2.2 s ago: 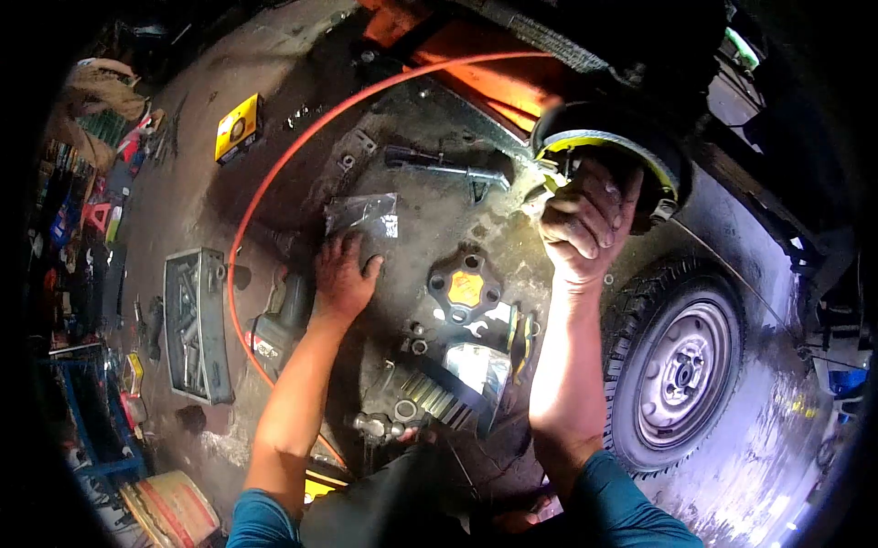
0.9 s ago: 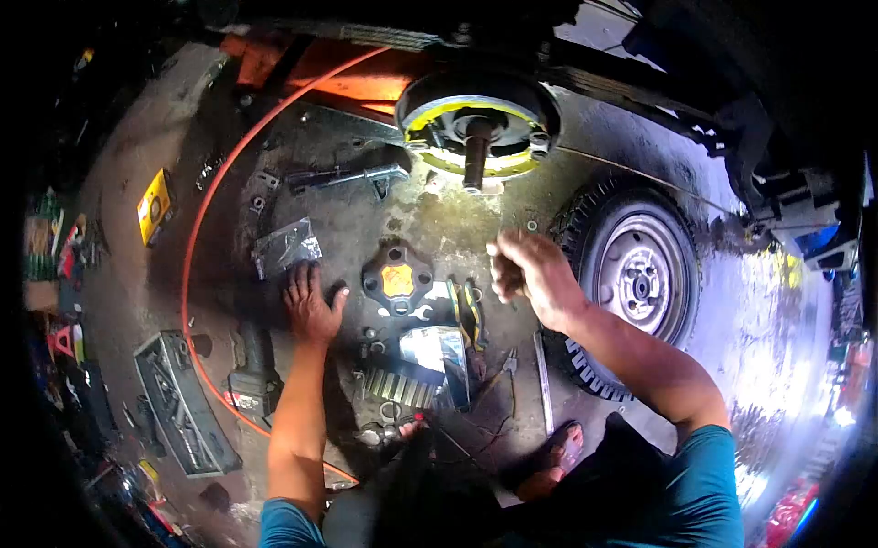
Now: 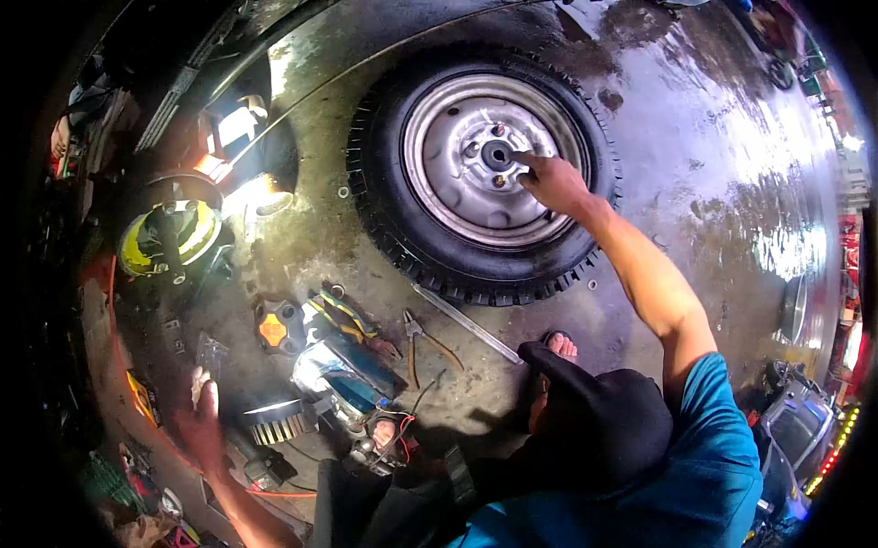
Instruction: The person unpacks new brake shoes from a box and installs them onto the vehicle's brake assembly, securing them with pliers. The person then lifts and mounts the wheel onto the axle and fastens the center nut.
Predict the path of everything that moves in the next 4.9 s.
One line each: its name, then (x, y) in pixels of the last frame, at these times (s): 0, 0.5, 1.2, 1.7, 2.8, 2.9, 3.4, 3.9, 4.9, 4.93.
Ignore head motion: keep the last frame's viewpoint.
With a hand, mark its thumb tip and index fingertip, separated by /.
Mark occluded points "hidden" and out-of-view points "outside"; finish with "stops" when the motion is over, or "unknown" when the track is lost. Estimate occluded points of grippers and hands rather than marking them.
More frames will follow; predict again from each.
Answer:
wheel with black tire and silver rim: (495, 156) (496, 157) (502, 155) (507, 155) (562, 189) (559, 182) (513, 205) (570, 178) (612, 181) (612, 181)
left hand: (208, 384)/(198, 368) (266, 358)/(250, 326) (379, 201)/(370, 208) (350, 222)/(371, 218) (502, 139)/(494, 135) (473, 153)/(464, 147) (423, 233)/(395, 226) (597, 274)/(421, 175) (606, 215)/(506, 77) (598, 214)/(500, 72)
right hand: (525, 181)/(515, 161) (505, 176)/(506, 177) (624, 222)/(614, 225) (634, 208)/(608, 202) (700, 161)/(680, 159) (687, 167)/(668, 165) (658, 267)/(636, 259) (657, 292)/(637, 281) (718, 208)/(694, 194) (717, 211)/(692, 196)

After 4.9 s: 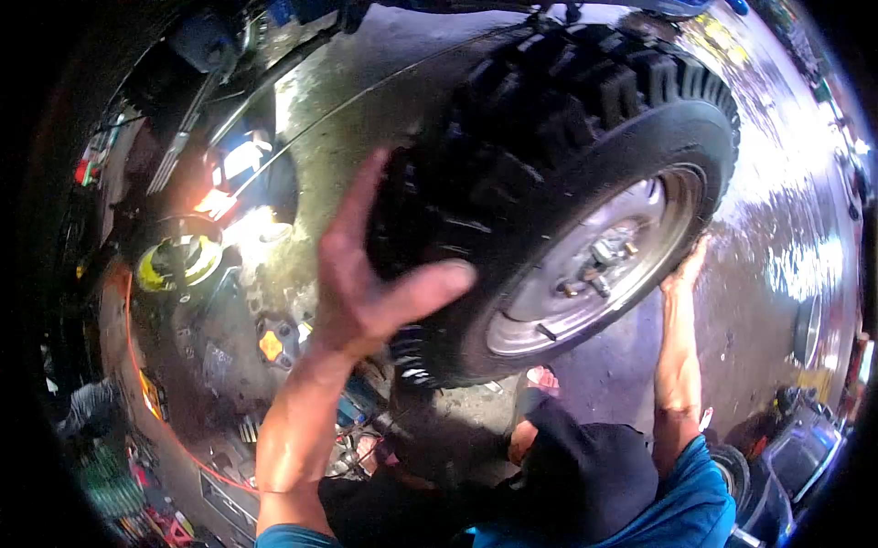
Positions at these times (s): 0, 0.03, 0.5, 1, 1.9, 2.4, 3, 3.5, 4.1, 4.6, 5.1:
wheel with black tire and silver rim: (569, 219) (569, 219) (460, 221) (529, 231) (617, 248) (474, 227) (445, 209) (420, 213) (465, 214) (323, 226) (320, 236)
left hand: (458, 277)/(397, 147) (450, 277)/(390, 144) (358, 418)/outside unknown
right hand: (707, 236)/(683, 222) (706, 240)/(682, 224) (584, 256)/(566, 241) unknown

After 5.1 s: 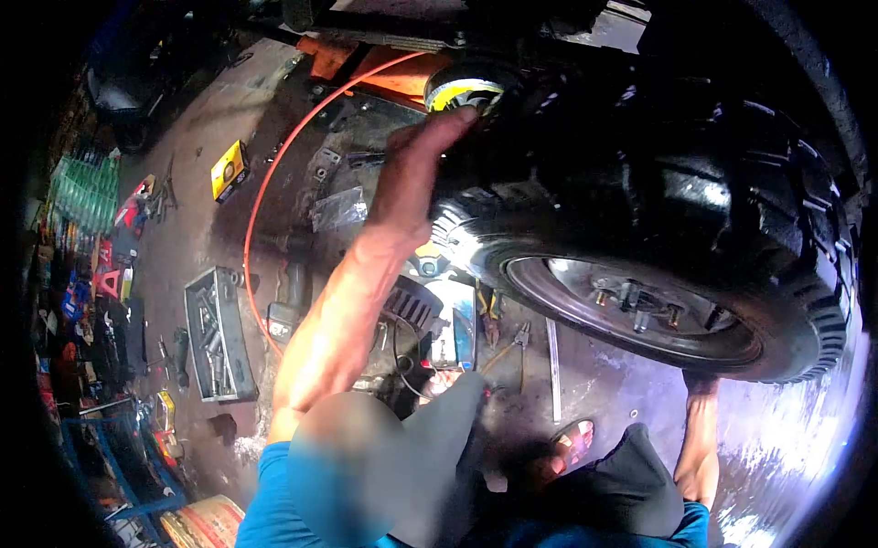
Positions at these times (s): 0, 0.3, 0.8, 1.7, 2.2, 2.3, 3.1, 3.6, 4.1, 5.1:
wheel with black tire and silver rim: (642, 240) (590, 219) (504, 185) (461, 164) (463, 162) (459, 163) (465, 166) (483, 166) (493, 173) (430, 295)
left hand: (470, 149)/(476, 110) (362, 117)/(391, 107) (256, 107)/(276, 96) (247, 74)/(263, 65) (262, 70)/(272, 59) (265, 68)/(273, 57) (242, 87)/(265, 76) (256, 131)/(275, 122) (265, 146)/(286, 138) (251, 220)/(265, 207)
right hand: (724, 333)/(713, 318) (699, 296)/(684, 281) (642, 233)/(637, 217) (628, 207)/(608, 197) (619, 210)/(591, 197) (622, 211)/(595, 197) (626, 211)/(602, 199) unknown

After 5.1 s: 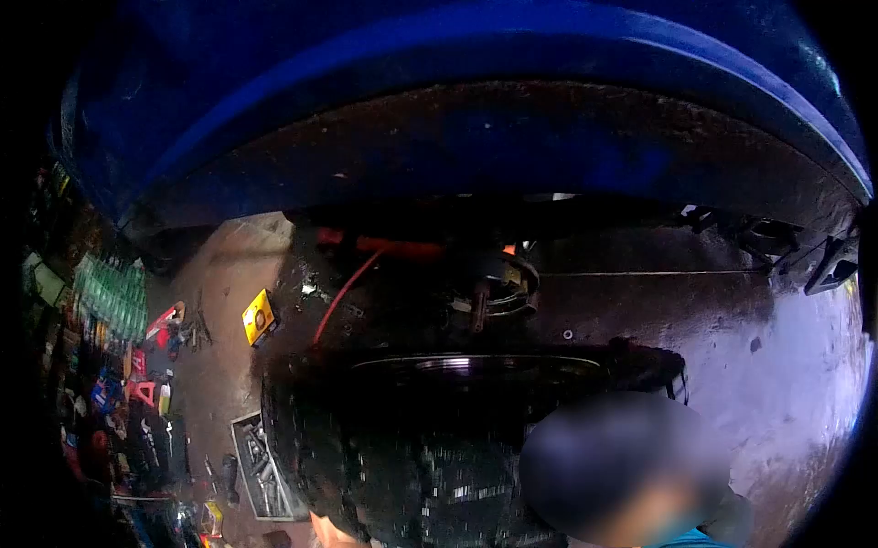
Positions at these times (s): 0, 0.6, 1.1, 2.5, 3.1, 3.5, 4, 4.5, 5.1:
wheel with black tire and silver rim: (460, 438) (464, 425) (482, 290) (479, 313) (475, 313) (475, 313) (474, 308) (480, 317) (475, 302)
left hand: (295, 393)/(305, 380) (294, 403)/(305, 390) (305, 332)/(317, 317) (301, 300)/(314, 281) (372, 383)/(376, 380) (366, 341)/(342, 325) (348, 307)/(312, 284) (333, 289)/(300, 265) (275, 274)/(268, 261)

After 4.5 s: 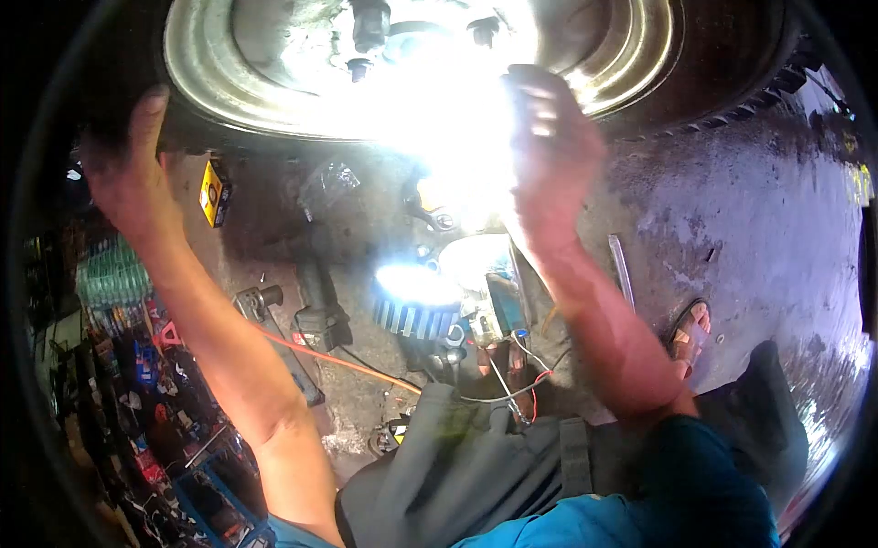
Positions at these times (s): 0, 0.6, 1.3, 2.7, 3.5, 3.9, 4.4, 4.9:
wheel with black tire and silver rim: (423, 44) (424, 41) (417, 40) (353, 47) (425, 35) stops
small metal washer: hidden hidden hidden (724, 271) (424, 66) (413, 60) (410, 52) (401, 48)
left hand: (126, 107)/(110, 109) (78, 147)/(100, 134) (81, 135)/(108, 117) (135, 137)/(99, 142) (110, 166)/(120, 156) (113, 177)/(122, 167) (118, 180)/(125, 170) (129, 171)/(139, 160)
right hand: (520, 112)/(533, 81) (737, 117)/(742, 102) (438, 126)/(440, 66) (716, 262)/(723, 266) (435, 67)/(448, 60) (415, 56)/(439, 55) (415, 59)/(437, 56) (406, 56)/(428, 56)

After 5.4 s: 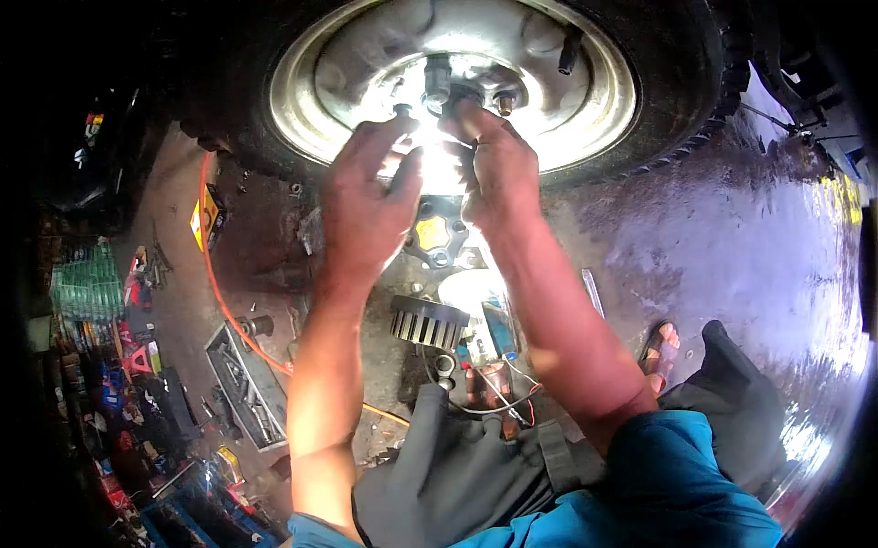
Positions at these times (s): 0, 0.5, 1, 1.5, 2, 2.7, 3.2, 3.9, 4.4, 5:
left hand: (416, 151)/(410, 126) (418, 144)/(410, 128) (340, 180)/(335, 173) (366, 204)/(367, 204) (377, 191)/(379, 189) (401, 158)/(401, 138) (444, 136)/(430, 128) (436, 128)/(437, 123) (353, 178)/(350, 173) (476, 374)/(438, 343)
right hand: (470, 113)/(463, 112) (465, 115)/(468, 123) (467, 117)/(460, 121) (524, 238)/(520, 218) (522, 243)/(509, 223) (465, 141)/(467, 124) (453, 129)/(467, 114) (457, 120)/(456, 118) (460, 122)/(446, 128) (474, 271)/(472, 267)

